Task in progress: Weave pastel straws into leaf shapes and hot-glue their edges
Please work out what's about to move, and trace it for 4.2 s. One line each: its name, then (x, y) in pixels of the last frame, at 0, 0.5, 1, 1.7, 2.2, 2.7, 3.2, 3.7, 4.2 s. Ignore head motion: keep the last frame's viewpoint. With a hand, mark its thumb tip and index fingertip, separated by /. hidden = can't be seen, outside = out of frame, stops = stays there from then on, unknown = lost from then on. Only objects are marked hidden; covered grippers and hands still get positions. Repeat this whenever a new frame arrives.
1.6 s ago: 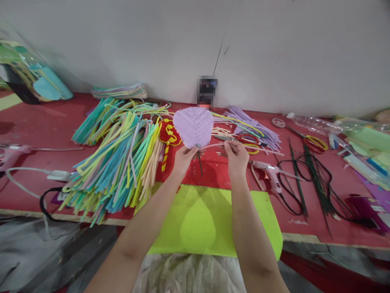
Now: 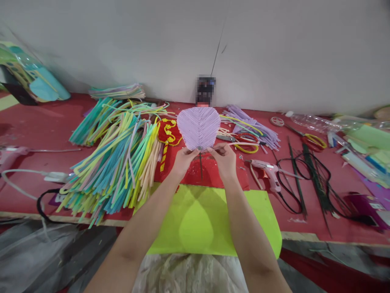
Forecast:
long pale pink pipe cleaner: (235, 144) (235, 144) (236, 143) (237, 141) (245, 126) (239, 122) (247, 130) (244, 129) (245, 127)
left hand: (201, 149)/(201, 146) (203, 151)/(200, 147) (202, 151)/(200, 148) (204, 152)/(200, 150) (208, 155)/(204, 152) (206, 153)/(201, 151) (204, 150)/(199, 148) (204, 151)/(200, 149) (206, 153)/(201, 150)
right hand: (209, 148)/(214, 149) (209, 147)/(216, 149) (209, 147)/(216, 149) (212, 146)/(215, 146) (224, 142)/(245, 133) (218, 143)/(215, 143) stops

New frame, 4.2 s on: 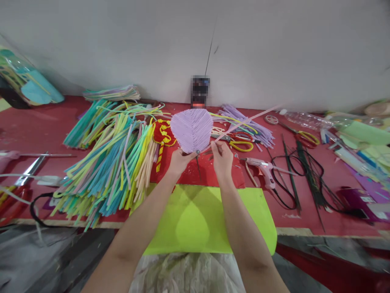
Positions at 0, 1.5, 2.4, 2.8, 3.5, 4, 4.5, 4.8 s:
lavender woven leaf with wire stem: (192, 131) (191, 130) (192, 131) (196, 133) stops
long pale pink pipe cleaner: (238, 126) (237, 124) (229, 119) (222, 120) (224, 122) (227, 120) stops

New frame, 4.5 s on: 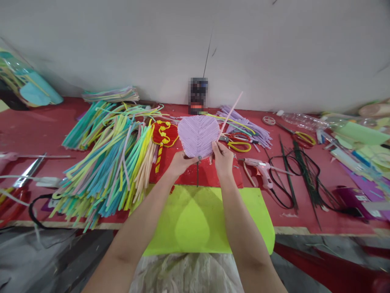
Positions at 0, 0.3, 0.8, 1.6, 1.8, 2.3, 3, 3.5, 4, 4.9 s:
lavender woven leaf with wire stem: (198, 136) (197, 135) (185, 133) (189, 134) (191, 134) (191, 133) (188, 135) (189, 134) (195, 134) (198, 131)
long pale pink pipe cleaner: (225, 122) (227, 123) (231, 135) (228, 133) (233, 135) (245, 131) (244, 138) (232, 138) (230, 142) (237, 141)
left hand: (202, 159)/(198, 155) (200, 156)/(197, 153) (193, 150)/(190, 148) (195, 152)/(192, 149) (195, 151)/(193, 150) (195, 152)/(193, 149) (195, 150)/(192, 151) (195, 151)/(192, 151) stops
right hand: (213, 142)/(210, 151) (216, 141)/(211, 150) (226, 140)/(239, 127) (211, 143)/(210, 147) (212, 142)/(210, 147) (211, 143)/(209, 146) (211, 143)/(210, 147) (207, 144)/(208, 145) (200, 149)/(202, 150) (200, 148)/(202, 149)

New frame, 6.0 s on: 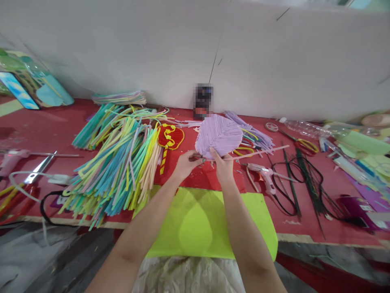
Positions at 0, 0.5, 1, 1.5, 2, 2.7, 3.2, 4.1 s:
lavender woven leaf with wire stem: (218, 136) (217, 135) (215, 136) (212, 135) (199, 132) (198, 133) (198, 141) (194, 160)
long pale pink pipe cleaner: (246, 155) (249, 159) (244, 156) (246, 155) (232, 146) (237, 145) (232, 149) (225, 161)
left hand: (205, 161)/(201, 156) (203, 155)/(200, 157) (202, 155)/(199, 160) (201, 155)/(200, 151) (197, 151)/(195, 146) (199, 152)/(195, 146) (200, 160)/(196, 153) (192, 165)/(195, 157)
right hand: (210, 149)/(213, 156) (210, 150)/(212, 157) (209, 150)/(211, 157) (209, 150)/(210, 152) (206, 150)/(206, 154) (209, 150)/(210, 152) (209, 156)/(211, 157) (210, 168)/(217, 169)

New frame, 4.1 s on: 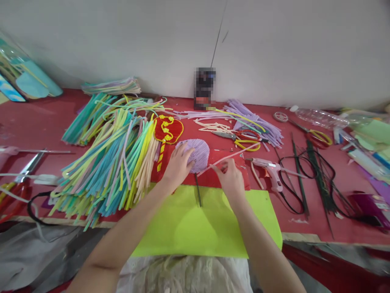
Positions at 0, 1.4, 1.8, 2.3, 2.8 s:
left hand: (192, 161)/(195, 153) (198, 174)/(201, 171) stops
right hand: (211, 165)/(219, 165) (210, 171)/(208, 173) stops

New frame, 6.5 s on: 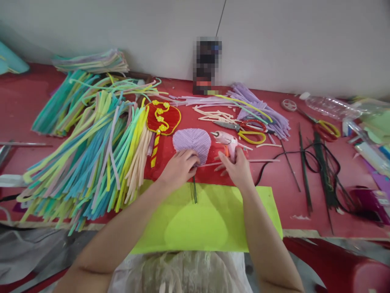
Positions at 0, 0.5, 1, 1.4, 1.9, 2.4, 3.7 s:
pink hot glue gun: (228, 143) (227, 147) (230, 147) (218, 150) (216, 151) (218, 151) (226, 168)
left hand: (194, 167)/(198, 165) (194, 171)/(200, 165) (178, 149)/(174, 138) (184, 151)/(177, 135) (181, 148)/(179, 127) (179, 150)/(180, 131) (185, 158)/(196, 158)
right hand: (218, 152)/(229, 155) (219, 158)/(230, 159) (220, 158)/(234, 162) (212, 162)/(225, 162) (209, 164)/(224, 163) (210, 163)/(224, 163) (219, 176)/(231, 173)

